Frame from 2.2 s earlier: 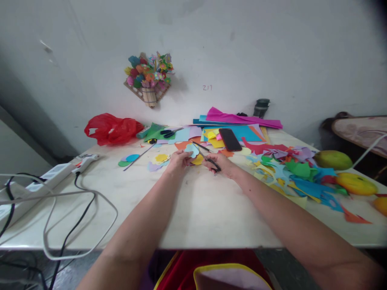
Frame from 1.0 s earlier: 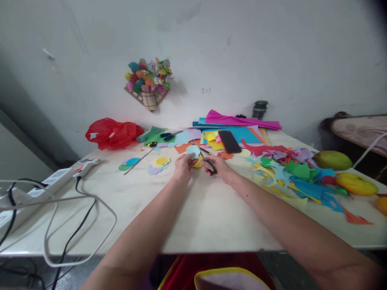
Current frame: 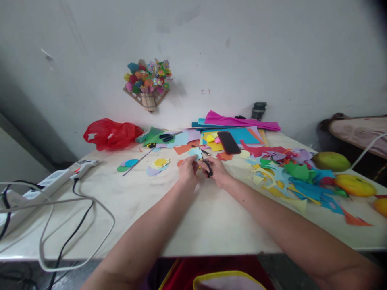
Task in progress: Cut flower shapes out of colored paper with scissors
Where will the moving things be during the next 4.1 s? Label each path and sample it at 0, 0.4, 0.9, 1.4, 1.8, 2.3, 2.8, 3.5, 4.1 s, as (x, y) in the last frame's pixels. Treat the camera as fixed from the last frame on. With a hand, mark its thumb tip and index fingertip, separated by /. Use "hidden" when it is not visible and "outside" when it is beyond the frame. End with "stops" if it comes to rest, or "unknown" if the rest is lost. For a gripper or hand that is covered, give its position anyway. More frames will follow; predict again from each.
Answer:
black-handled scissors: (203, 161) (204, 161) (213, 153) (212, 154) (212, 154) (212, 155) (212, 155) (207, 159) (206, 162)
light blue paper flower: (195, 153) (195, 153) (196, 155) (203, 164) (202, 161) (202, 160) (200, 159) (191, 153) (191, 154)
left hand: (196, 156)/(193, 159) (196, 156)/(193, 159) (197, 157)/(194, 156) (204, 166)/(202, 164) (203, 162)/(198, 162) (203, 161)/(200, 162) (202, 160)/(200, 160) (193, 154)/(192, 153) (194, 155)/(192, 154)
right hand: (195, 162)/(201, 164) (194, 164)/(201, 164) (201, 157)/(208, 154) (205, 162)/(208, 155) (205, 159)/(209, 153) (204, 159)/(208, 154) (202, 160)/(208, 154) (200, 164)/(204, 166) (200, 168)/(205, 168)

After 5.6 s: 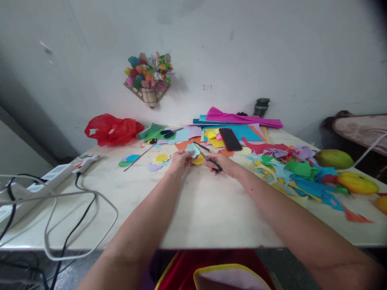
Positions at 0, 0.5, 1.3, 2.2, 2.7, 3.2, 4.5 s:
black-handled scissors: (206, 158) (207, 158) (207, 158) (206, 157) (205, 157) (206, 157) (213, 151)
light blue paper flower: (192, 151) (192, 151) (193, 151) (195, 151) (197, 150) (198, 151) (202, 157)
left hand: (195, 151)/(193, 150) (194, 152)/(193, 150) (195, 152)/(192, 150) (196, 152)/(194, 152) (197, 152)/(194, 154) (199, 151)/(197, 153) (204, 159)/(200, 158)
right hand: (201, 164)/(205, 163) (200, 165)/(205, 163) (199, 165)/(204, 162) (199, 161)/(203, 161) (196, 160)/(203, 160) (196, 158)/(203, 159) (205, 156)/(209, 150)

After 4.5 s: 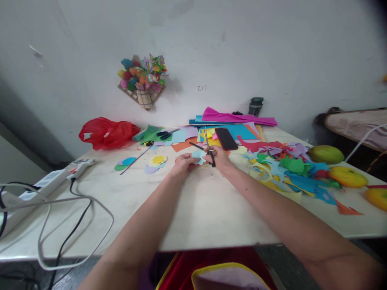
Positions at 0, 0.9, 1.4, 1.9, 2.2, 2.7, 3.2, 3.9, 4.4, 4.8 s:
black-handled scissors: (209, 151) (208, 155) (206, 158) (205, 158) (206, 158) (206, 158) (206, 159) (207, 159) (205, 158) (203, 157)
light blue paper flower: (198, 158) (190, 152) (191, 152) (192, 153) (191, 153) (191, 153) (191, 154) (191, 154) (190, 152) (192, 151)
left hand: (201, 159)/(196, 159) (191, 154)/(189, 152) (192, 155)/(190, 152) (193, 156)/(191, 152) (192, 156)/(191, 152) (192, 156)/(191, 151) (191, 156)/(191, 151) (191, 156)/(192, 150) (192, 155)/(192, 149) (193, 153)/(191, 151)
right hand: (201, 157)/(205, 150) (201, 162)/(205, 162) (200, 165)/(206, 165) (200, 167)/(206, 165) (199, 167)/(205, 165) (200, 167)/(205, 165) (201, 168)/(206, 164) (202, 168)/(205, 165) (200, 165)/(203, 162) (195, 164)/(201, 162)

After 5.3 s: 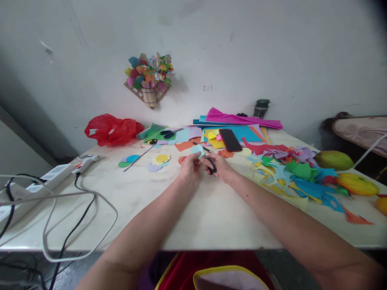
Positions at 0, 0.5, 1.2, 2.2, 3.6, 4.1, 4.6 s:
black-handled scissors: (206, 159) (205, 159) (207, 159) (215, 150) (215, 154) stops
light blue paper flower: (197, 151) (198, 151) (198, 151) (204, 160) (198, 153) stops
left hand: (199, 153)/(198, 154) (200, 153)/(200, 156) (200, 153)/(197, 155) (206, 162)/(202, 161) (201, 151)/(196, 157) (200, 150)/(196, 156) (198, 150)/(193, 155)
right hand: (197, 160)/(203, 161) (196, 160)/(203, 161) (196, 163)/(202, 161) (208, 157)/(210, 150) (207, 159)/(212, 158) (209, 161)/(213, 158) (205, 160)/(211, 157)

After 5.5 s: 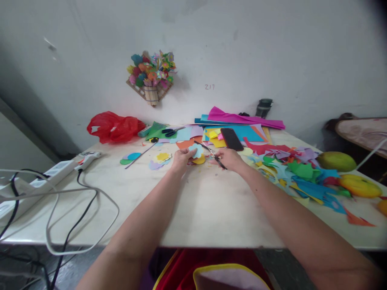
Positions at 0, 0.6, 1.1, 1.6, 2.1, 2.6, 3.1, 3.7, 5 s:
black-handled scissors: (215, 156) (210, 163) (209, 165) (209, 165) (209, 165) (205, 166) (208, 150) (216, 149) (212, 151)
light blue paper flower: (196, 151) (197, 150) (202, 153) (206, 153) (222, 164) (222, 164) (222, 164) (222, 164) hidden
yellow paper flower: hidden (198, 157) (200, 161) (205, 162) (202, 154) (196, 149) (190, 145) (204, 157) (202, 160)
left hand: (199, 149)/(193, 154) (200, 147)/(195, 156) (203, 152)/(195, 160) (209, 156)/(199, 162) (202, 153)/(197, 158) (198, 152)/(193, 153) (193, 149)/(188, 149) (208, 159)/(203, 158) (202, 149)/(199, 156)
right hand: (209, 163)/(214, 159) (210, 172)/(212, 164) (208, 149)/(207, 156) (207, 150)/(211, 152) (222, 156)/(223, 155) (209, 169)/(205, 164) (209, 156)/(208, 149) (206, 151)/(211, 147) (203, 155)/(210, 148)

